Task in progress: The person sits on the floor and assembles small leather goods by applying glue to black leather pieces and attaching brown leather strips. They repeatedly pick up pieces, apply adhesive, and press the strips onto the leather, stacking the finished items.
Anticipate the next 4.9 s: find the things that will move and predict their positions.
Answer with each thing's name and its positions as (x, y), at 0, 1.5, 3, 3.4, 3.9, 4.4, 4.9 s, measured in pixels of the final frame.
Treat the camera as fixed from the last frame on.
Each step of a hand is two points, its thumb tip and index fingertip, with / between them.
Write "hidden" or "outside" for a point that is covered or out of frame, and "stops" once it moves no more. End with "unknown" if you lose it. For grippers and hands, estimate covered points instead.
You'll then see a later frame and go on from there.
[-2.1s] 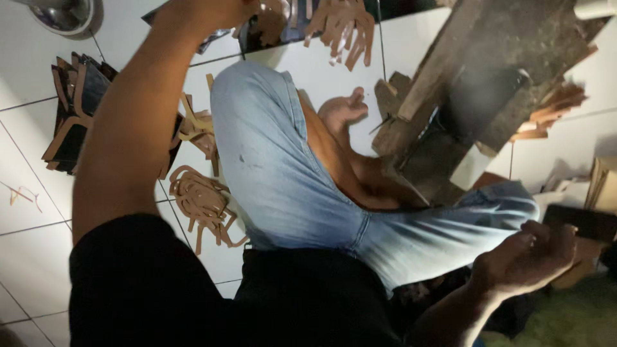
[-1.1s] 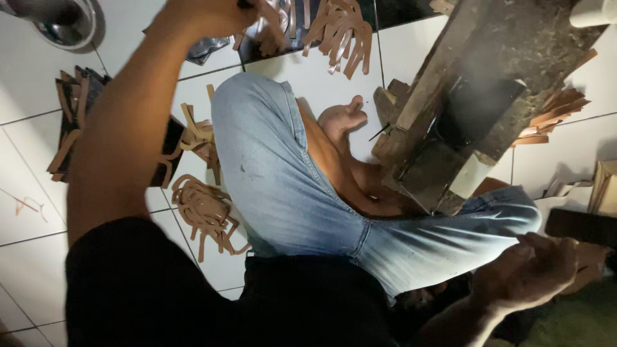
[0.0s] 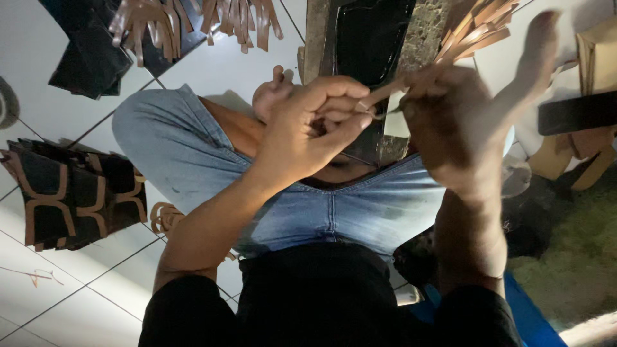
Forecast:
long brown U-shaped leather strip: (371, 102) (368, 80) (354, 81) (353, 79) (354, 78) (351, 76) (344, 78)
left hand: (365, 123)/(364, 89) (356, 73)/(354, 49) (332, 73)/(325, 45) (332, 69)/(326, 42) (333, 71)/(325, 47) (339, 75)/(323, 41) (336, 74)/(331, 53)
right hand: (414, 103)/(445, 54) (379, 89)/(472, 8) (365, 89)/(429, 9) (359, 88)/(424, 7) (353, 89)/outside (366, 74)/outside (349, 20)/outside

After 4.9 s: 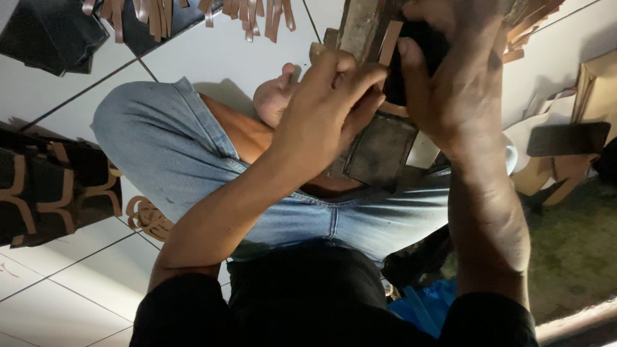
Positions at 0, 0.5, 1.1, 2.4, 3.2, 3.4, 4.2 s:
long brown U-shaped leather strip: (393, 109) (389, 108) (400, 101) (404, 97) (410, 94) (411, 93) (407, 110)
left hand: (380, 99)/(381, 77) (377, 98)/(379, 72) (377, 98)/(381, 73) (397, 120)/(414, 99) (414, 117)/(406, 112) (411, 115)/(402, 112) (382, 97)/(388, 76)
right hand: (411, 45)/(443, 5) (401, 42)/(429, 6) (510, 38)/outside (478, 36)/(493, 24) (477, 32)/(512, 18) (489, 56)/(537, 23) (427, 101)/(515, 78)

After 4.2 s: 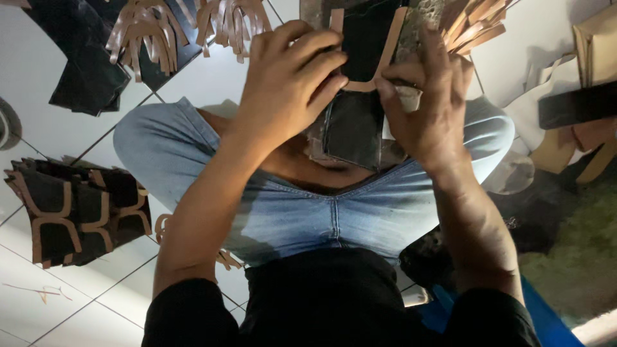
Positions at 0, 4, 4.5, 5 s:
long brown U-shaped leather strip: (360, 86) (350, 69) stops
short brown U-shaped leather strip: hidden hidden (170, 167) (219, 172)
right hand: (380, 77)/(433, 31) (501, 114)/(537, 100) (492, 119)/(520, 110) (488, 122)/(516, 110)

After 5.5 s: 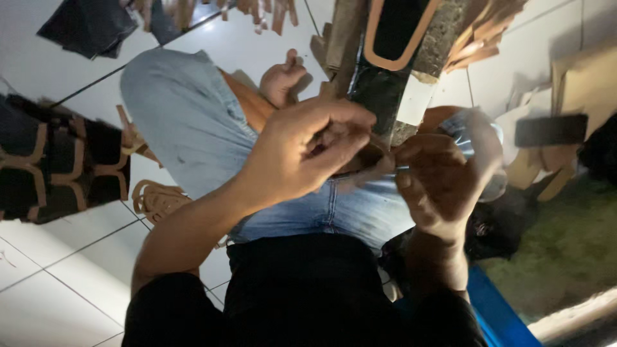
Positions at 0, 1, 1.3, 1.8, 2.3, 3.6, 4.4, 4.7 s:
short brown U-shaped leather strip: (383, 159) (394, 131) (393, 92) (388, 81) (389, 78) (390, 75) (399, 80) (394, 81)
left hand: (360, 142)/(367, 121) (364, 132)/(377, 108) (373, 93)/(378, 71) (369, 85)/(365, 58) (371, 80)/(364, 59) (357, 102)/(351, 87) (358, 101)/(377, 84) (365, 97)/(377, 82)
right hand: (397, 175)/(478, 112) (421, 138)/(454, 103) (417, 101)/(460, 73) (409, 92)/(459, 66) (408, 93)/(460, 63) (403, 97)/(470, 52) (370, 127)/(428, 89) (359, 142)/(388, 110)

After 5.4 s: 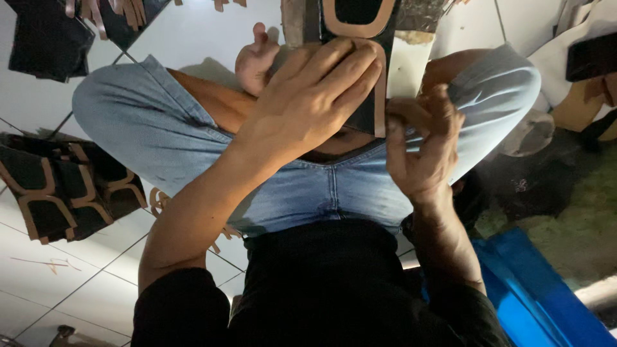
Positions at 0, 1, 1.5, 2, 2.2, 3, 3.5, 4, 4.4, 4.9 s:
black leather panel: (355, 39) (355, 39) (355, 39) (358, 39) (360, 53) (349, 169) (347, 159) (345, 158) (337, 154) (226, 61)
long brown U-shaped leather strip: (355, 30) (355, 30) (355, 30) (358, 28) (359, 43) (350, 179) (346, 172) (345, 171) (340, 160) (220, 60)
short brown U-shaped leather strip: (366, 44) (348, 45) (346, 39) (348, 24) (356, 26) (350, 150) (344, 148) (345, 151) (349, 133) (258, 21)
left hand: (343, 85)/(365, 63) (364, 87)/(367, 62) (364, 87)/(367, 67) (326, 135)/(322, 112) (308, 144)/(299, 114) (352, 191)/(354, 171) (356, 187)/(361, 179) (359, 186)/(363, 177) (340, 182)/(342, 166) (209, 126)/(203, 112)
right hand: (394, 116)/(438, 87) (384, 125)/(432, 97) (373, 138)/(410, 110) (386, 130)/(449, 97) (388, 145)/(442, 103) (382, 189)/(450, 141) (386, 182)/(442, 133) (379, 194)/(427, 133) (398, 195)/(468, 173) (447, 150)/(471, 127)

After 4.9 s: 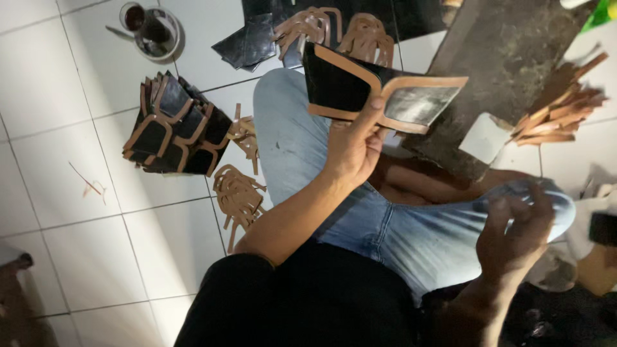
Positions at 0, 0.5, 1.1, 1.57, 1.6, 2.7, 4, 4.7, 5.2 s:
black leather panel: (378, 92) (333, 77) (367, 107) (387, 130) (388, 133) (167, 134) stops
long brown U-shaped leather strip: (374, 90) (327, 78) (360, 105) (382, 127) (384, 129) (158, 130) hidden hidden hidden
short brown U-shaped leather strip: (388, 92) (344, 75) (375, 109) (395, 133) (397, 134) (172, 145) hidden hidden hidden
plain black leather panel: (249, 40) (249, 40) (249, 40) (249, 40) (249, 40) (260, 47) (380, 106) (388, 111) (420, 128)
left hand: (374, 104)/(370, 99) (320, 83)/(320, 76) (359, 113)/(352, 113) (392, 130)/(388, 116) (391, 132)/(388, 122) (257, 43)/(236, 36) (387, 106)/(398, 83) (393, 100)/(404, 83) (419, 128)/(441, 98)
right hand: (505, 206)/(530, 191) (493, 201)/(511, 188) (470, 155)/(510, 132) (479, 136)/(499, 111) (478, 135)/(498, 111) (504, 182)/(523, 168) (568, 15)/outside (607, 14)/outside (542, 137)/(515, 120)

